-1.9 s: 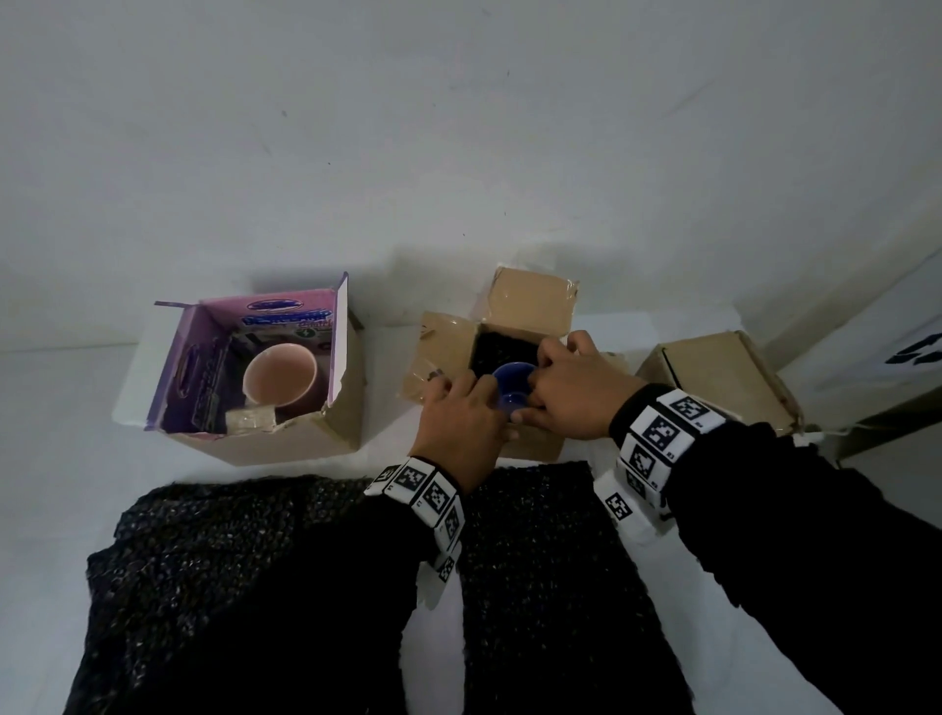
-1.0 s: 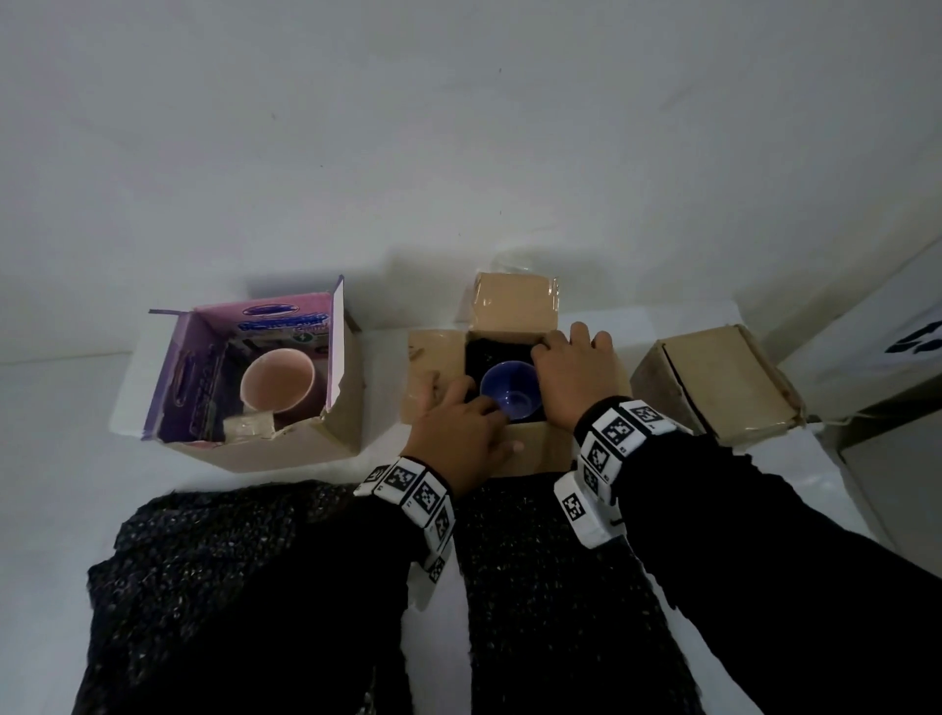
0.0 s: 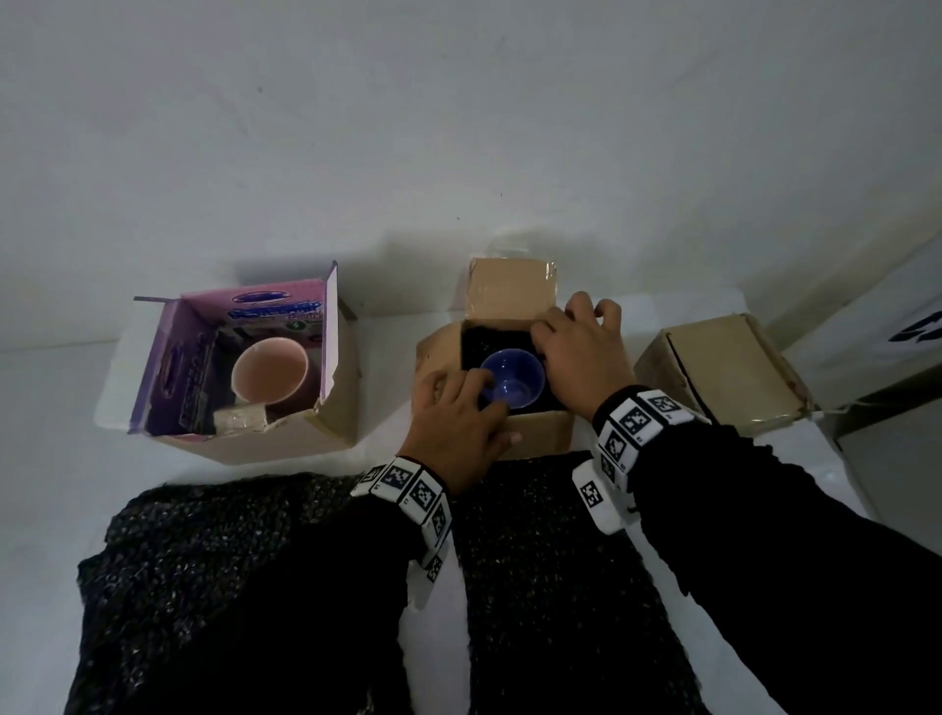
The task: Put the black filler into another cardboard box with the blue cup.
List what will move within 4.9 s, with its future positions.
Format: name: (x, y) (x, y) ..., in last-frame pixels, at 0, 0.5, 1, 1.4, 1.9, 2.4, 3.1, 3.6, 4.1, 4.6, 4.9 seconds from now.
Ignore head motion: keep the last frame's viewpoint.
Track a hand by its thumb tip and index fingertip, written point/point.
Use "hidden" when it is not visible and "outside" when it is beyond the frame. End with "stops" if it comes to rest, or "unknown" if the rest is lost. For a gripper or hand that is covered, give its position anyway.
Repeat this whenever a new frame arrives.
small brown cardboard box: (508, 376) (511, 376) (509, 382) (518, 395) (523, 463) stops
black bubble wrap sheet: (562, 587) (562, 587) (562, 587) (562, 587) (541, 637) (541, 604) (543, 340) (540, 306) (553, 319) (538, 340) (546, 356)
left hand: (515, 436)/(495, 421) (514, 434)/(488, 421) (494, 450)/(474, 434) (501, 444)/(482, 424) (498, 561)/(495, 485) (506, 519)/(479, 457) (455, 259)/(435, 233) (492, 357)/(478, 353) (505, 436)/(489, 421) (474, 447)/(479, 431) (467, 473)/(479, 459)
right hand: (556, 358)/(550, 350) (535, 362)/(542, 349) (537, 365)/(551, 361) (546, 420)/(563, 412) (575, 581)/(607, 518) (579, 581)/(596, 522) (635, 267)/(655, 246) (576, 348)/(595, 336) (523, 449)/(535, 419) (545, 442)/(538, 435) (551, 465)/(530, 431)

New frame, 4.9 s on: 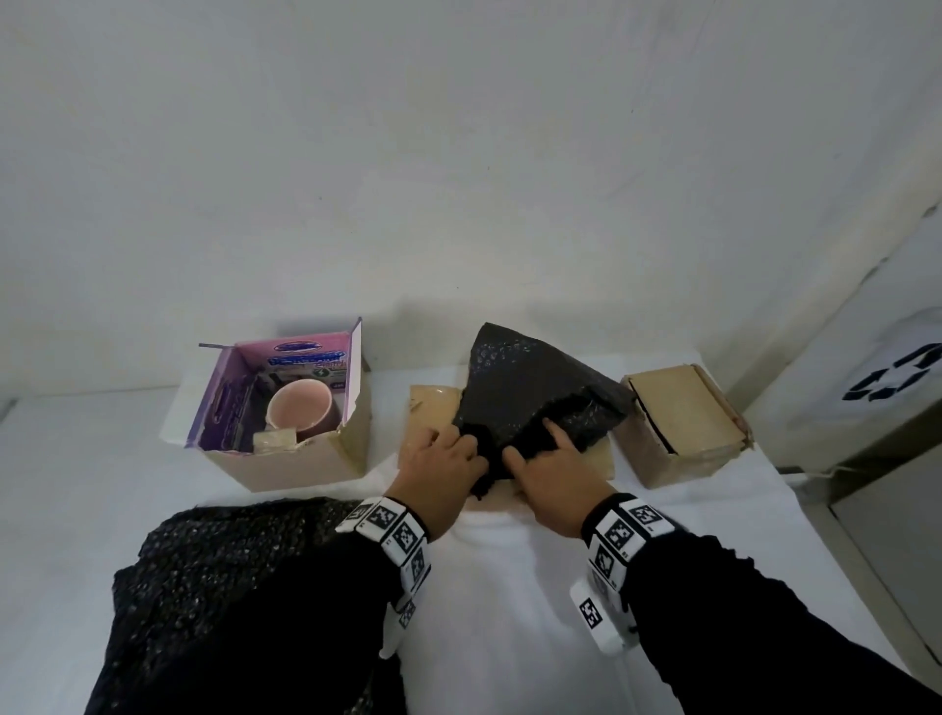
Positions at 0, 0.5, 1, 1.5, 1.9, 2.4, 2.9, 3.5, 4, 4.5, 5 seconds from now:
black bubble wrap sheet: (530, 395) (535, 398) (536, 400) (533, 401) (517, 411) (494, 439) (491, 455) (492, 450) (498, 447) (499, 435) (500, 436)
left hand: (462, 488)/(473, 477) (501, 511)/(478, 495) (497, 496)/(475, 488) (494, 410)/(471, 402) (479, 351)/(448, 326) (478, 424)/(471, 392) (475, 435)/(466, 441) (464, 433)/(458, 433) (478, 425)/(464, 427) (492, 489)/(476, 492) (479, 503)/(461, 505)
right hand: (533, 482)/(515, 454) (536, 493)/(523, 466) (527, 510)/(533, 504) (596, 375)/(615, 364) (571, 386)/(578, 367) (519, 410)/(521, 406) (485, 420)/(512, 437) (507, 423)/(515, 416) (537, 426)/(524, 415) (513, 469)/(545, 461) (517, 495)/(538, 492)

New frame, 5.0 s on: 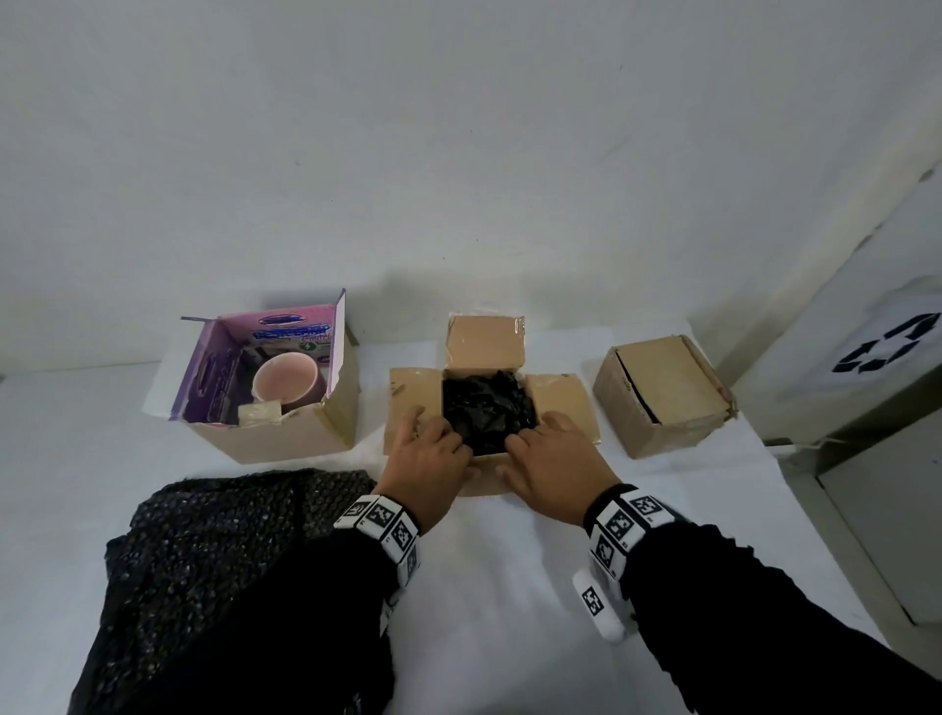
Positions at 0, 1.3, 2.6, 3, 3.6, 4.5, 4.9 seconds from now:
black bubble wrap sheet: (487, 408) (459, 413) (489, 418) (487, 415) (485, 415) (473, 409) (471, 401)
left hand: (464, 474)/(446, 475) (466, 473)/(444, 465) (466, 442)/(458, 409) (471, 448)/(458, 407) (462, 497)/(445, 471) (449, 477)/(446, 464) (460, 462)/(462, 453)
right hand: (501, 465)/(523, 462) (468, 401)/(480, 404) (527, 427)/(520, 406) (521, 423)/(513, 402) (499, 481)/(527, 464) (492, 427)/(505, 415) (503, 419)/(498, 393)

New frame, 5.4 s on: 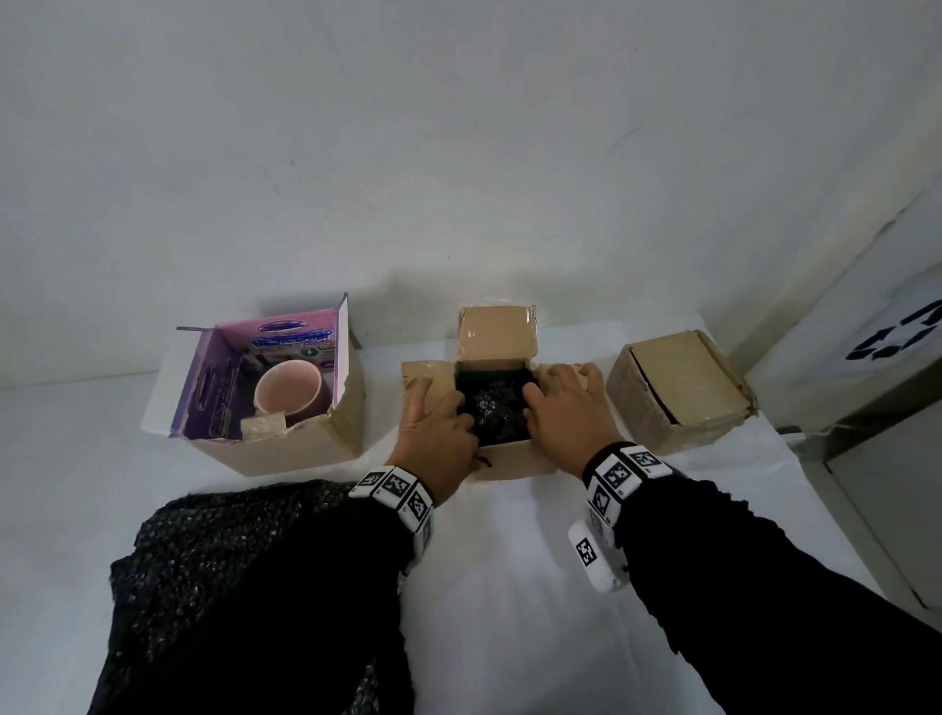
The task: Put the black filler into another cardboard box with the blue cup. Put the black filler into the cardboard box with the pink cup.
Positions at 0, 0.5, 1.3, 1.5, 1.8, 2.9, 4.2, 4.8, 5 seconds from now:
small brown cardboard box: (496, 408) (500, 406) (510, 416) (505, 417) (506, 405) (501, 413) (517, 396) stops
black bubble wrap sheet: (495, 405) (493, 406) (528, 410) hidden hidden hidden hidden hidden hidden
black bubble wrap sheet: (199, 560) (199, 560) (199, 560) (199, 560) (199, 560) (199, 560) (199, 560) (199, 560) (225, 690)
left hand: (471, 466)/(453, 457) (479, 462)/(462, 436) (498, 474)/(494, 426) (482, 513)/(487, 431) (485, 457)/(482, 439) (480, 417)/(461, 415) (489, 403)/(480, 411) (323, 558)/(317, 553) (236, 634)/(204, 590)
right hand: (532, 412)/(539, 406) (525, 422)/(509, 378) (548, 375)/(556, 373) (532, 424)/(516, 410) (532, 462)/(524, 425) (499, 398)/(495, 397) (554, 424)/(530, 413) (419, 536)/(417, 528) (326, 599)/(323, 581)

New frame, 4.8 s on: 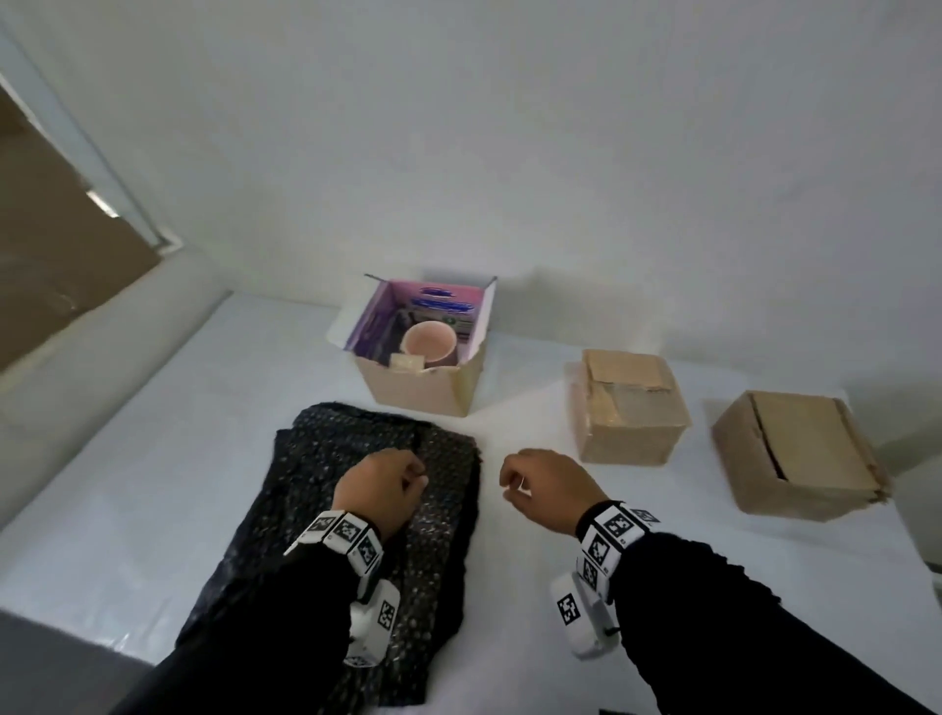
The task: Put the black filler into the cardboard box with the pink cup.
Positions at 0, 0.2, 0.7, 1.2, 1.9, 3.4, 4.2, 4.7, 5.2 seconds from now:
black bubble wrap sheet: (331, 509) (347, 536) (326, 557) (316, 476) (364, 378) (411, 314) (411, 317) (415, 306) (415, 306)
black bubble wrap sheet: hidden hidden hidden hidden (394, 529) (394, 529) (394, 529) (394, 529) (372, 537)
left hand: (429, 476)/(425, 472) (352, 508)/(337, 469) (325, 520)/(326, 475) (302, 408)/(298, 411) (337, 381)/(353, 345) (398, 303)/(399, 304) (397, 321)/(399, 326) (350, 382)/(361, 370) (315, 501)/(341, 446)
right hand: (509, 488)/(508, 483) (424, 507)/(424, 494) (366, 524)/(369, 503) (335, 475)/(356, 443) (407, 419)/(405, 389) (422, 329)/(423, 311) (428, 310)/(430, 313) (385, 398)/(381, 392) (341, 517)/(362, 499)

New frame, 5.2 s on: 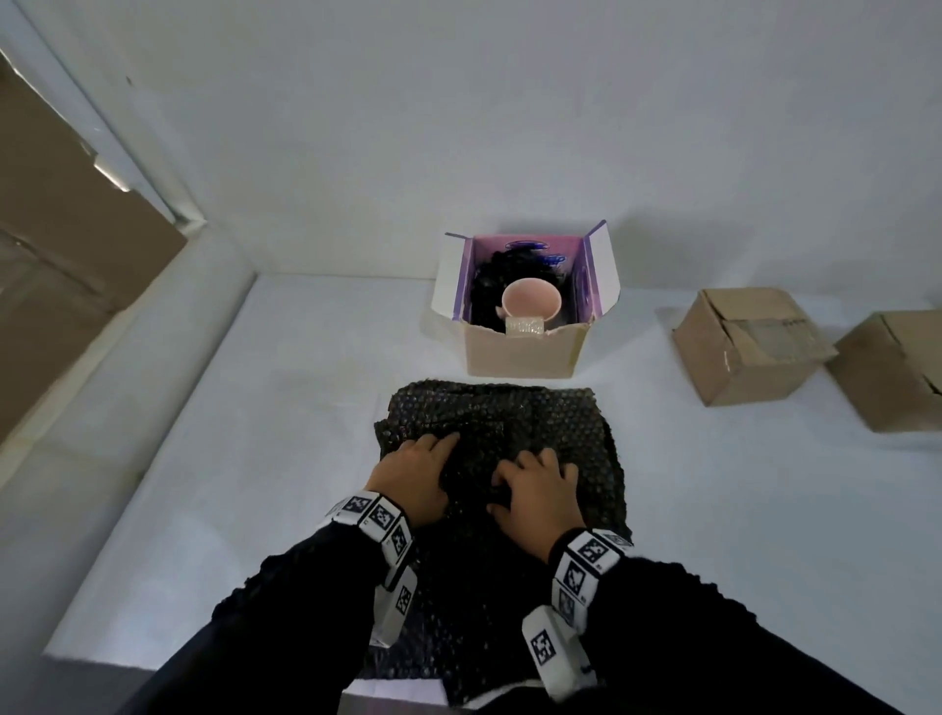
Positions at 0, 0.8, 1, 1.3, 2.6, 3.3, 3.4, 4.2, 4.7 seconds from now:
black bubble wrap sheet: (471, 516) (500, 417) (519, 374) (524, 336) (550, 323) (554, 331) (554, 329) (565, 291) (565, 291)
left hand: (446, 490)/(455, 428) (475, 385)/(487, 360) (500, 396)/(490, 338) (465, 317)/(481, 298) (513, 280)/(518, 266) (518, 295)/(519, 283) (517, 289)/(517, 286) (466, 400)/(483, 368) (493, 432)/(488, 406)
right hand: (484, 502)/(496, 479) (546, 392)/(544, 382) (560, 318)/(530, 334) (558, 324)/(555, 302) (561, 280)/(566, 294) (555, 274)/(557, 276) (556, 271)/(556, 276) (524, 477)/(555, 440) (553, 418)/(534, 412)

